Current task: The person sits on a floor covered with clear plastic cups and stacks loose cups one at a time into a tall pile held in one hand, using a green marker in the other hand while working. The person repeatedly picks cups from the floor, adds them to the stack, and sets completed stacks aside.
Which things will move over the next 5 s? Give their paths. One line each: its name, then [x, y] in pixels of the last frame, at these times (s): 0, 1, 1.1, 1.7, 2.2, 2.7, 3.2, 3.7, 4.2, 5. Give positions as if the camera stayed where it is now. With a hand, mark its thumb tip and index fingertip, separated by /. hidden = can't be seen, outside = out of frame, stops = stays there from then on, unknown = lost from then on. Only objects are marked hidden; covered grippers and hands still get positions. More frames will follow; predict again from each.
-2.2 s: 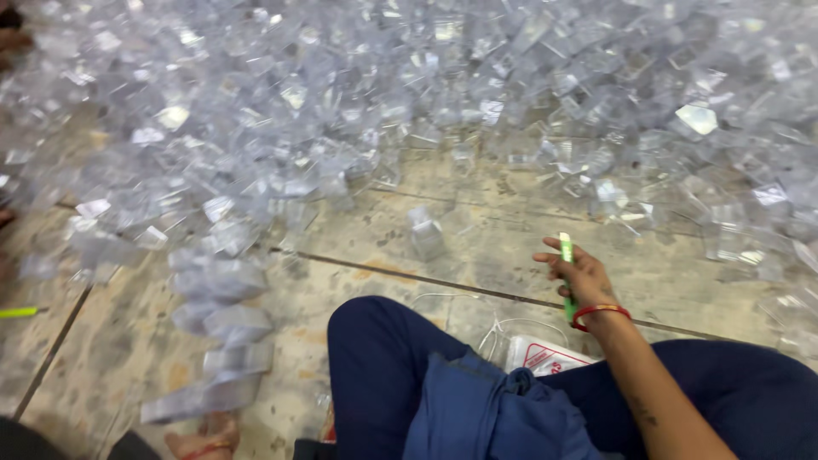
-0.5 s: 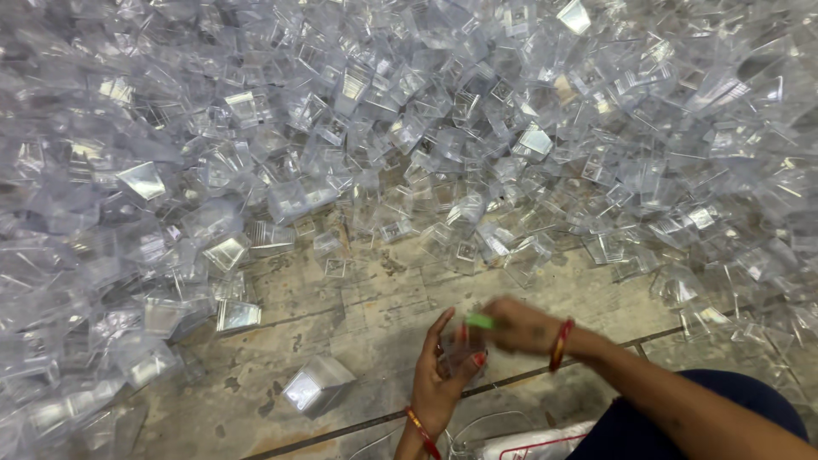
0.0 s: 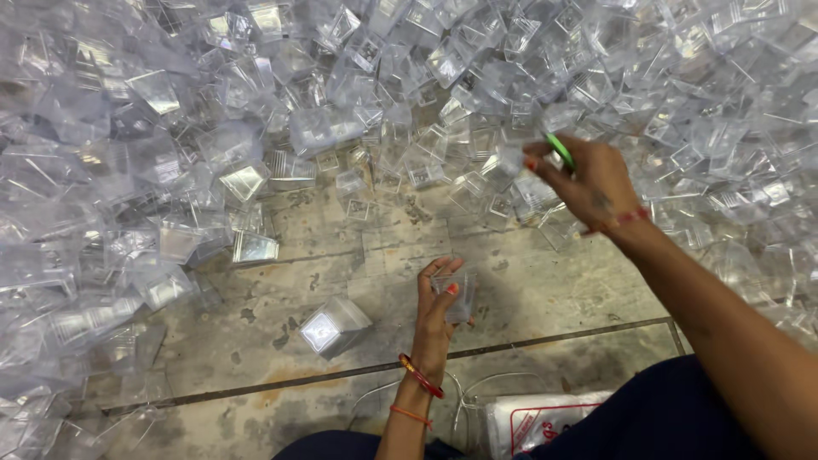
green marker-like cutter: [560, 151] [490, 217] [491, 204] [482, 271] [524, 317] [513, 306] [505, 306] [473, 260] [513, 229] [474, 243]
tall stack of clear plastic cups: [452, 296] [444, 335] [440, 340] [440, 351] [442, 365] [440, 361] [440, 367] [442, 367] [443, 361] [438, 373]
clear plastic cup: hidden hidden hidden [472, 293] [488, 298] [477, 287] [457, 299] hidden hidden hidden
left hand: [451, 286]/[445, 258] [422, 309]/[439, 288] [411, 317]/[441, 298] [408, 327]/[438, 312] [414, 348]/[443, 323] [412, 348]/[437, 326] [414, 348]/[439, 326] [428, 343]/[431, 319] [437, 335]/[429, 312] [417, 347]/[431, 333]
right hand: [537, 166]/[534, 158] [476, 223]/[478, 209] [497, 221]/[484, 187] [464, 306]/[472, 266] [484, 311]/[482, 272] [498, 276]/[481, 265] [481, 290]/[464, 284] [462, 270]/[457, 266] [494, 226]/[483, 231] [466, 265]/[468, 249]

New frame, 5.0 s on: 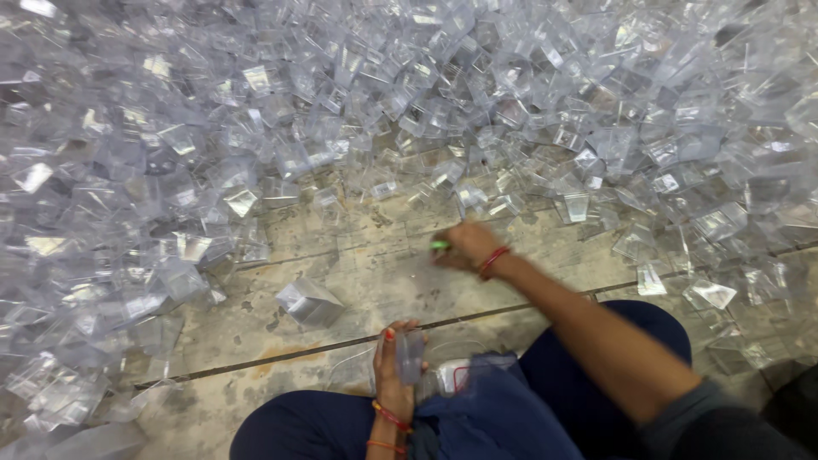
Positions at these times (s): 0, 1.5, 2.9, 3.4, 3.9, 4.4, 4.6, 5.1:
green marker-like cutter: [441, 245] [485, 231] [465, 333] [463, 330] [460, 329] [441, 320] [455, 326] [468, 365]
tall stack of clear plastic cups: [409, 355] [375, 339] [432, 330] [433, 328] [430, 328] [392, 363] [434, 407] [450, 430]
left hand: [389, 332]/[404, 323] [346, 335]/[368, 312] [452, 347]/[419, 342] [447, 347]/[420, 343] [443, 345]/[417, 343] [389, 332]/[387, 321] [432, 365]/[440, 352] [449, 403]/[457, 377]
right hand: [435, 264]/[437, 252] [470, 184]/[476, 201] [459, 316]/[425, 288] [456, 308]/[428, 291] [455, 300]/[424, 294] [423, 324]/[403, 300] [449, 290]/[416, 289] [456, 368]/[416, 345]

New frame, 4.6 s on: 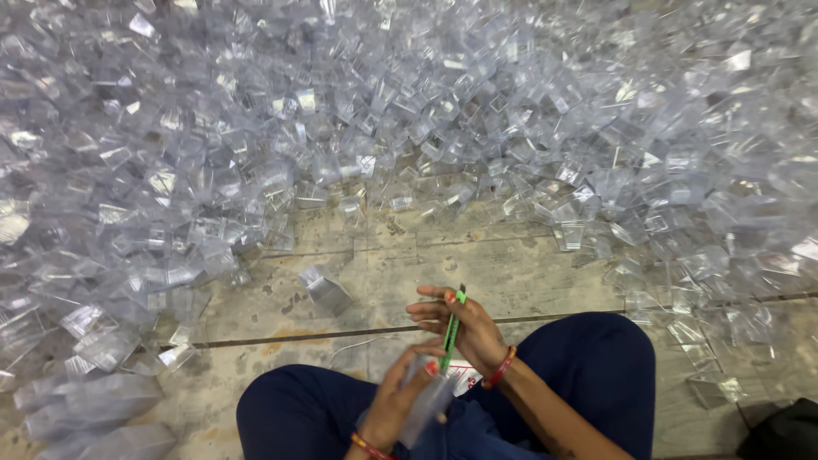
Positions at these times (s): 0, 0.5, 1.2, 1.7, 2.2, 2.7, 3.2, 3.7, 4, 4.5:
green marker-like cutter: [452, 330] [459, 358] [401, 329] hidden hidden hidden hidden hidden [463, 343] [420, 312]
tall stack of clear plastic cups: [424, 402] [437, 429] hidden hidden hidden hidden hidden hidden hidden [418, 374]
left hand: [427, 362]/[436, 354] [439, 401]/[450, 381] [412, 330]/[425, 329] [415, 316]/[420, 322] [434, 327]/[438, 331] [442, 330]/[445, 334] [425, 352]/[430, 354] [450, 329]/[456, 331] [465, 332]/[475, 332] [419, 337]/[428, 328]
right hand: [450, 295]/[420, 293] [447, 355]/[415, 337] [451, 247]/[440, 247] [481, 38]/[510, 26] [447, 125]/[450, 108] [436, 221]/[452, 221] [339, 149]/[336, 113] [388, 228]/[386, 204] [478, 213]/[498, 187] [454, 291]/[438, 284]

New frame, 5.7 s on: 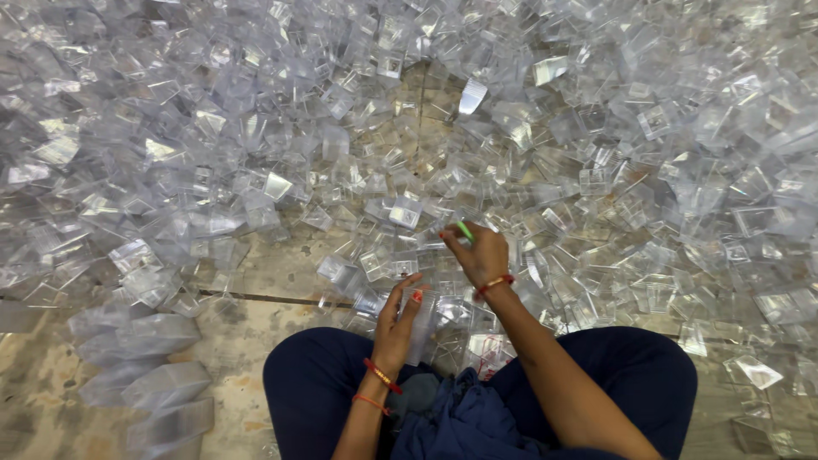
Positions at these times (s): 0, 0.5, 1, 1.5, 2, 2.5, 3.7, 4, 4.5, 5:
green marker-like cutter: [465, 233] [437, 270] [417, 290] [449, 258] [445, 246] [402, 278] [479, 313] [477, 257] [515, 314] [499, 253]
tall stack of clear plastic cups: [417, 326] [411, 322] [383, 320] [393, 317] [397, 318] [408, 330] [405, 323] [417, 333] [408, 320] [423, 325]
left hand: [420, 295]/[422, 275] [402, 291]/[394, 265] [358, 296]/[363, 270] [376, 293]/[380, 268] [384, 289]/[386, 266] [406, 305]/[401, 274] [403, 298]/[406, 274] [420, 309]/[416, 275] [403, 298]/[403, 269] [425, 313]/[420, 276]
right hand: [446, 236]/[451, 231] [424, 279]/[421, 283] [413, 315]/[412, 280] [439, 274]/[439, 261] [428, 264]/[425, 247] [396, 292]/[377, 265] [478, 332]/[472, 310] [457, 259]/[449, 260] [483, 327]/[520, 320] [480, 254]/[473, 253]

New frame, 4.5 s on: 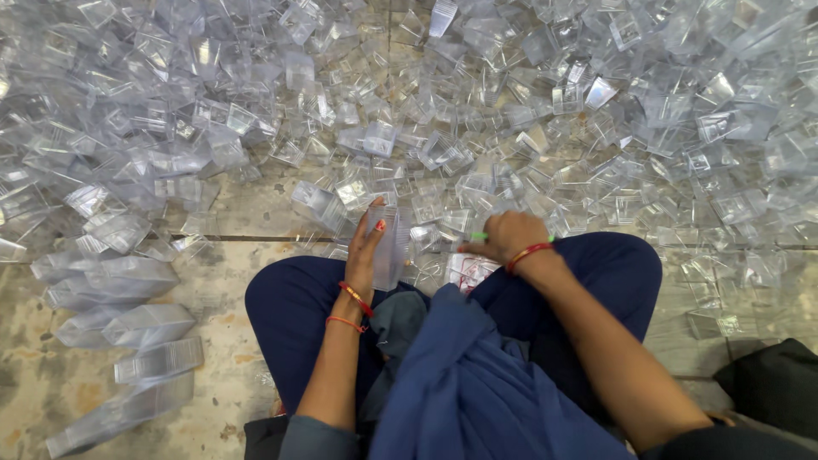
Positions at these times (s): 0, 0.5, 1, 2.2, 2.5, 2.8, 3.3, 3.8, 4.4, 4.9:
green marker-like cutter: [492, 238] [475, 174] [443, 221] [488, 183] [479, 187] [464, 191] [457, 195] [472, 209] [506, 193] [507, 203]
tall stack of clear plastic cups: [389, 248] [404, 252] [387, 244] [397, 254] [374, 245] [366, 255] [367, 265] [399, 287] [403, 293] [405, 296]
left hand: [382, 225]/[380, 200] [405, 239]/[398, 206] [377, 227]/[371, 207] [392, 233]/[392, 209] [343, 224]/[377, 199] [341, 232]/[377, 205] [340, 240]/[374, 205] [367, 265]/[410, 236] [377, 271]/[420, 251] [380, 269]/[423, 255]
right hand: [462, 253]/[497, 244] [456, 176]/[449, 177] [436, 226]/[435, 218] [466, 183]/[461, 181] [457, 191]/[458, 188] [457, 201]/[463, 178] [463, 208]/[451, 184] [447, 216]/[430, 220] [472, 188]/[459, 199] [468, 220]/[458, 222]

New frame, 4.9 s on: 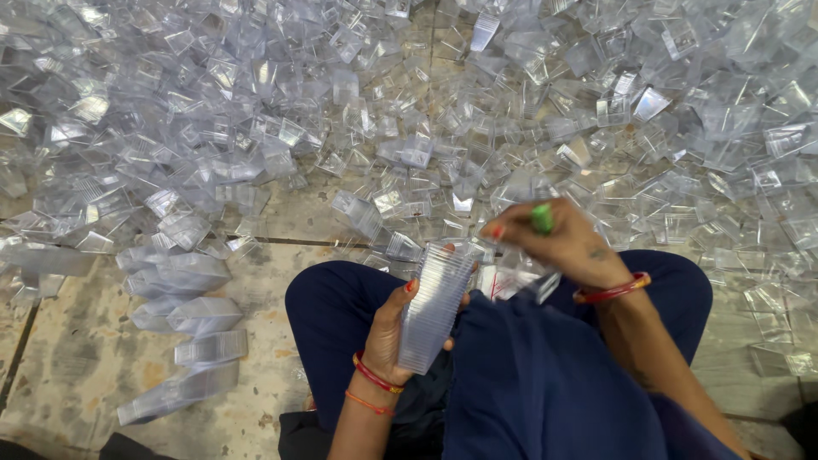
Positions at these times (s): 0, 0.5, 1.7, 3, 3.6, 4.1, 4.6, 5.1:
green marker-like cutter: [542, 218] [503, 221] [408, 229] [450, 206] [434, 223] [477, 202] [509, 225] [511, 246]
tall stack of clear plastic cups: [435, 307] [429, 295] [295, 260] [407, 271] [385, 282] [397, 292] [425, 281] [441, 269]
short stack of clear plastic cups: [357, 213] [357, 213] [374, 214] [359, 214] stops
left hand: [411, 279]/[454, 267] [410, 270]/[444, 263] [263, 251]/[283, 205] [421, 271]/[400, 212] [380, 264]/[372, 229] [364, 263]/[396, 236] [426, 289]/[411, 222] [453, 301]/[424, 222]
right hand: [501, 234]/[490, 236] [464, 242]/[463, 248] [385, 200]/[386, 205] [422, 216]/[417, 224] [425, 230]/[433, 218] [448, 212]/[447, 208] [471, 241]/[469, 238] [481, 254]/[472, 254]

